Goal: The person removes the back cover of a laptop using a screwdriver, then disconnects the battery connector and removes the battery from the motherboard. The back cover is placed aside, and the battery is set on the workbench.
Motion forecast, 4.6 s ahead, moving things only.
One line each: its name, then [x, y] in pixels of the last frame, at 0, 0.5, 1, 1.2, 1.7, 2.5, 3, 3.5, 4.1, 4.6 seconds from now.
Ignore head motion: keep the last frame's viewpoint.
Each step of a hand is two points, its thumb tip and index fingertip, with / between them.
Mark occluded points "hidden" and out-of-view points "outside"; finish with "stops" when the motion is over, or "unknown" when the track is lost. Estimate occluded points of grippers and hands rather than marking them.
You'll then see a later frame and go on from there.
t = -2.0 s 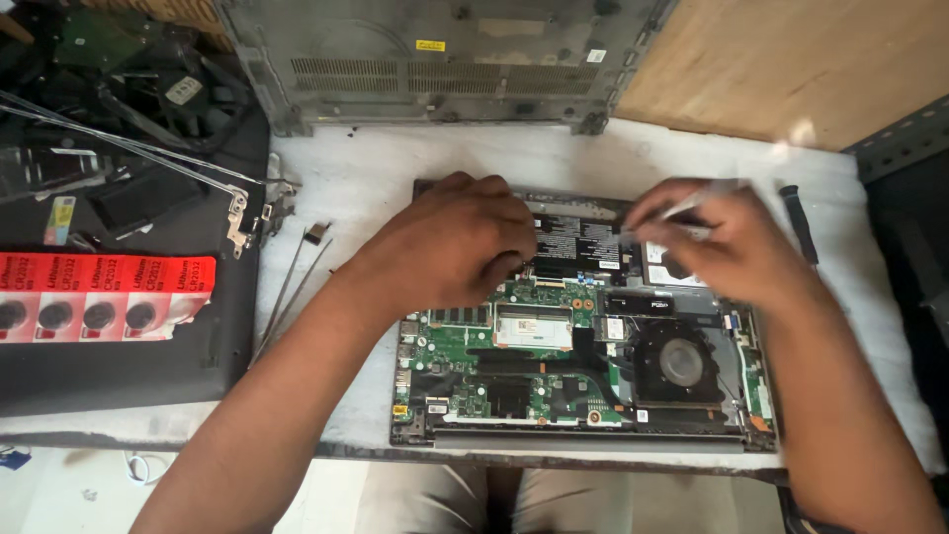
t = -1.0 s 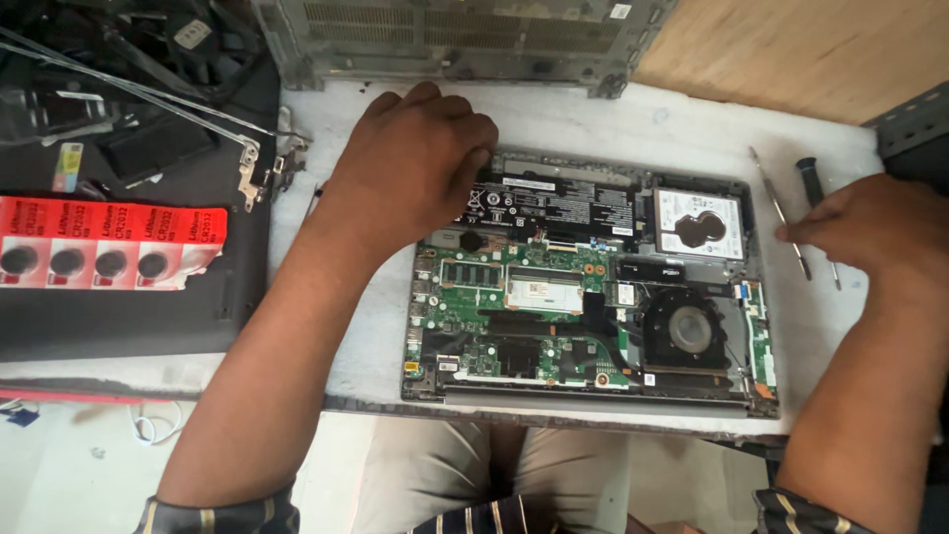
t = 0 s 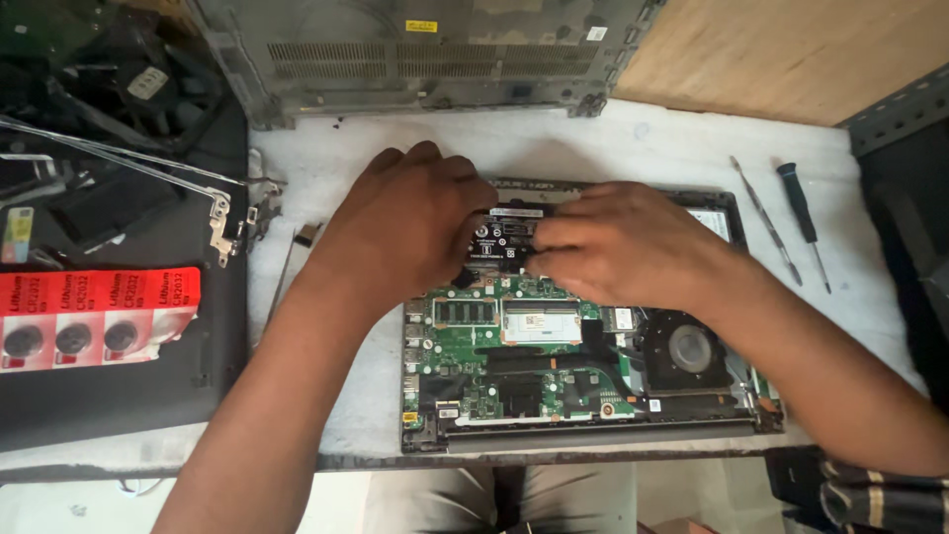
black laptop battery: [522, 237] [518, 238] [520, 239] [519, 240] [516, 239] [519, 237] [550, 231] [551, 232] [537, 241] [534, 247]
left hand: [465, 228]/[483, 208] [464, 229]/[484, 215] [504, 274]/[519, 236] [512, 279]/[525, 238] [506, 278]/[529, 235] [515, 267]/[522, 232] [515, 274]/[528, 232] [518, 271]/[522, 242] [512, 271]/[517, 244] [520, 268]/[519, 243]
right hand: [552, 278]/[537, 269] [572, 273]/[569, 268] [561, 275]/[546, 265] [558, 275]/[552, 269] [568, 274]/[557, 267] [553, 280]/[551, 266] [611, 234]/[613, 218] [581, 246]/[600, 228] [544, 272]/[562, 252] [545, 264]/[562, 258]

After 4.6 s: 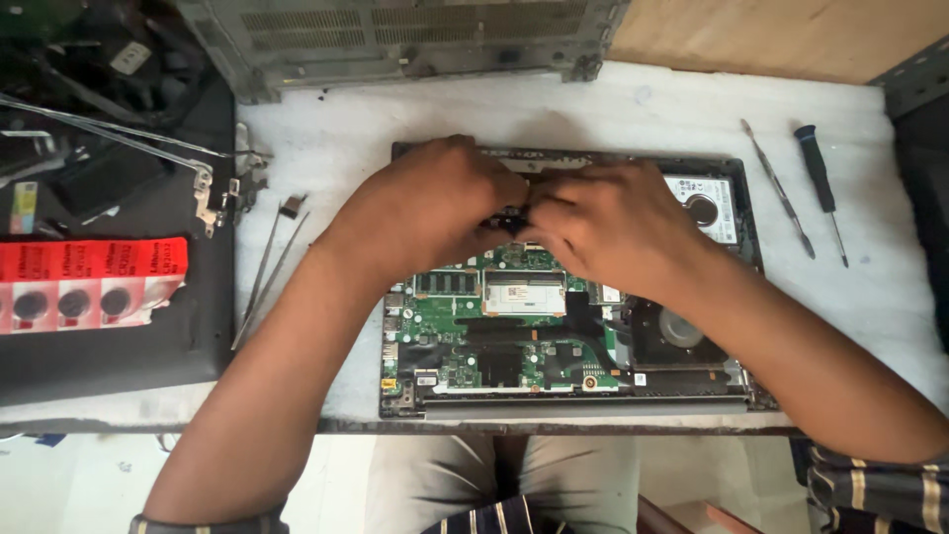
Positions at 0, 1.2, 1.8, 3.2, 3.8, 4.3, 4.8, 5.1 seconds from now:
metal spudger: [778, 188] [778, 188] [778, 188] [781, 126] [576, 114] [538, 142] [526, 147] [524, 160]
black laptop battery: [519, 215] hidden hidden [538, 196] [512, 175] [507, 187] stops
left hand: [506, 238]/[503, 211] [512, 223]/[517, 204] [512, 229]/[511, 205] [493, 232]/[508, 150] [480, 217]/[510, 155] [476, 181]/[510, 151] [482, 185]/[511, 151] [486, 180]/[512, 152]
right hand: [534, 234]/[552, 227] [529, 234]/[549, 227] [531, 234]/[551, 225] [784, 144]/[803, 132] [548, 181]/[541, 130] [516, 214]/[520, 168] [508, 216]/[512, 174] [509, 220]/[516, 182]

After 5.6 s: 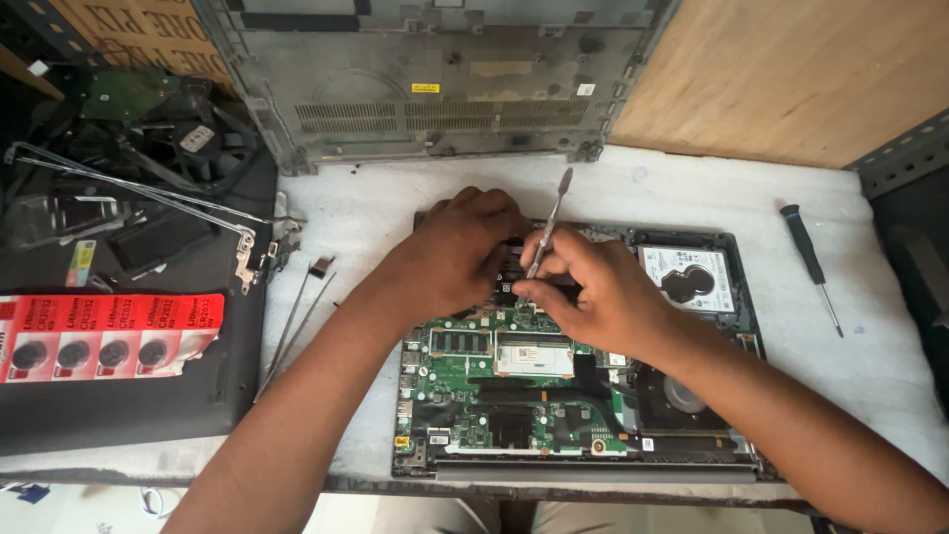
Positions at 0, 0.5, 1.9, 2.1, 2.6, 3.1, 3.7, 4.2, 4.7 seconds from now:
metal spudger: [547, 233] [545, 239] [550, 259] [549, 262] [572, 254] [586, 257] [639, 199] [806, 273] [776, 278]
black laptop battery: [516, 267] [516, 269] [514, 278] [514, 278] [525, 277] [530, 278] [542, 277] [550, 275] [542, 275]
left hand: [498, 265]/[526, 241] [501, 264]/[527, 240] [502, 273]/[527, 245] [496, 275]/[526, 245] [498, 278]/[524, 247] [511, 318]/[541, 263] [514, 311]/[552, 275] [509, 316]/[534, 313] [512, 318]/[556, 306]
right hand: [519, 292]/[529, 256] [520, 295]/[529, 261] [528, 305]/[535, 273] [528, 305]/[534, 276] [542, 297]/[555, 269] [548, 303]/[564, 274] [602, 271]/[613, 232] [808, 319]/[815, 308] [750, 263]/[764, 244]

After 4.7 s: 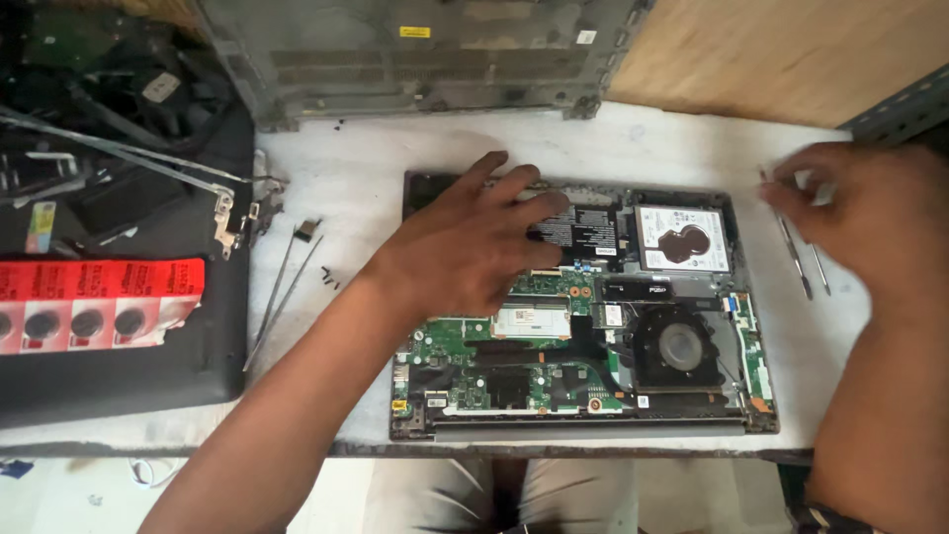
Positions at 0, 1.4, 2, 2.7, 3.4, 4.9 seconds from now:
black laptop battery: [537, 234] [514, 242] stops
left hand: [506, 279]/[552, 267] [481, 226]/[497, 195] [477, 230]/[498, 199] [479, 232]/[499, 197] [505, 283]/[521, 205] [504, 276]/[530, 214]
right hand: [750, 219]/[765, 198] [539, 282]/[530, 265] [542, 277]/[535, 268] [537, 276]/[541, 270] stops

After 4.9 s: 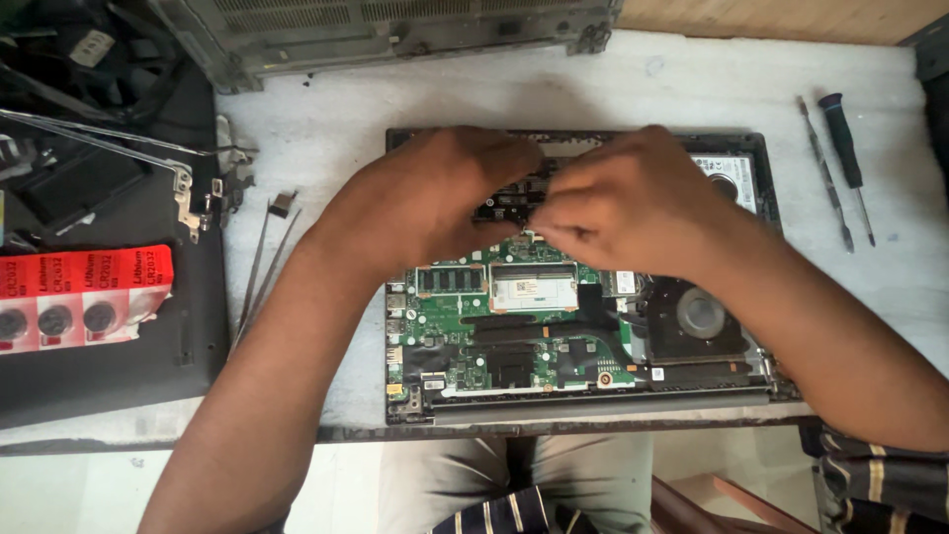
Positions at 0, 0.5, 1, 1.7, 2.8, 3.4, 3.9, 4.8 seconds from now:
black laptop battery: [519, 197] [527, 206] [534, 184] stops
left hand: [506, 237]/[533, 166] [510, 229]/[557, 151] [507, 229]/[516, 220] [495, 223]/[524, 200] [506, 231]/[513, 228] [501, 236]/[501, 236] [500, 233]/[506, 228] [510, 223]/[519, 211]
right hand: [548, 230]/[551, 228] [554, 212]/[553, 191] [556, 185]/[560, 169] [559, 198]/[553, 182] [548, 229]/[566, 226] [549, 224]/[572, 228] [550, 226]/[568, 216] [538, 239]/[533, 220]

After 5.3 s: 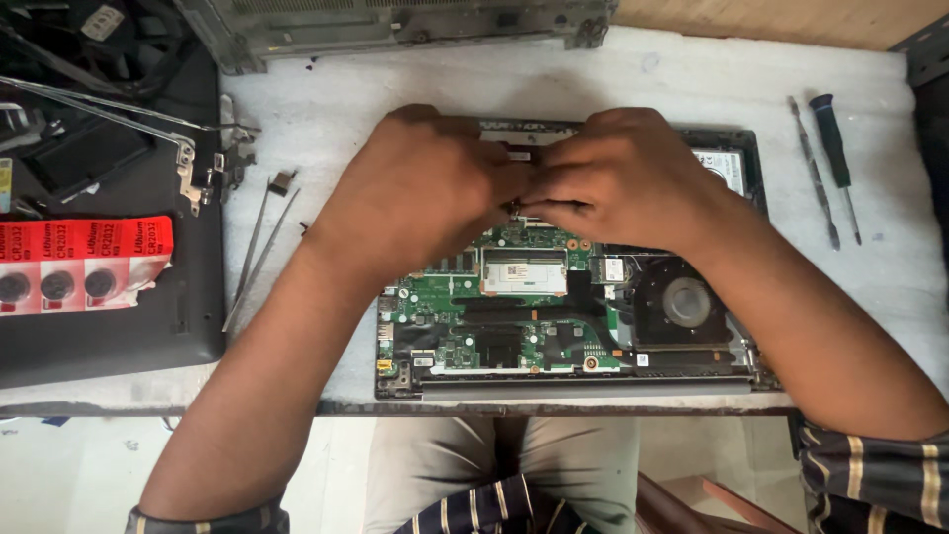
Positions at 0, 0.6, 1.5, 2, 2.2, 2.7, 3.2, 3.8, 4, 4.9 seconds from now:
left hand: [500, 200]/[506, 186] [511, 197]/[511, 191] [478, 188]/[485, 176] [488, 208]/[500, 203] [490, 211]/[498, 209] [491, 212]/[502, 208] [495, 213]/[505, 209] [495, 216]/[499, 213] [491, 215]/[496, 212] [483, 198]/[485, 190]
right hand: [530, 215]/[529, 197] [541, 207]/[541, 188] [536, 204]/[569, 186] [544, 202]/[576, 186] [548, 204]/[576, 184] [541, 204]/[570, 185] [543, 200]/[567, 185] [544, 205]/[560, 189] [544, 208]/[563, 193] [536, 214]/[533, 205]

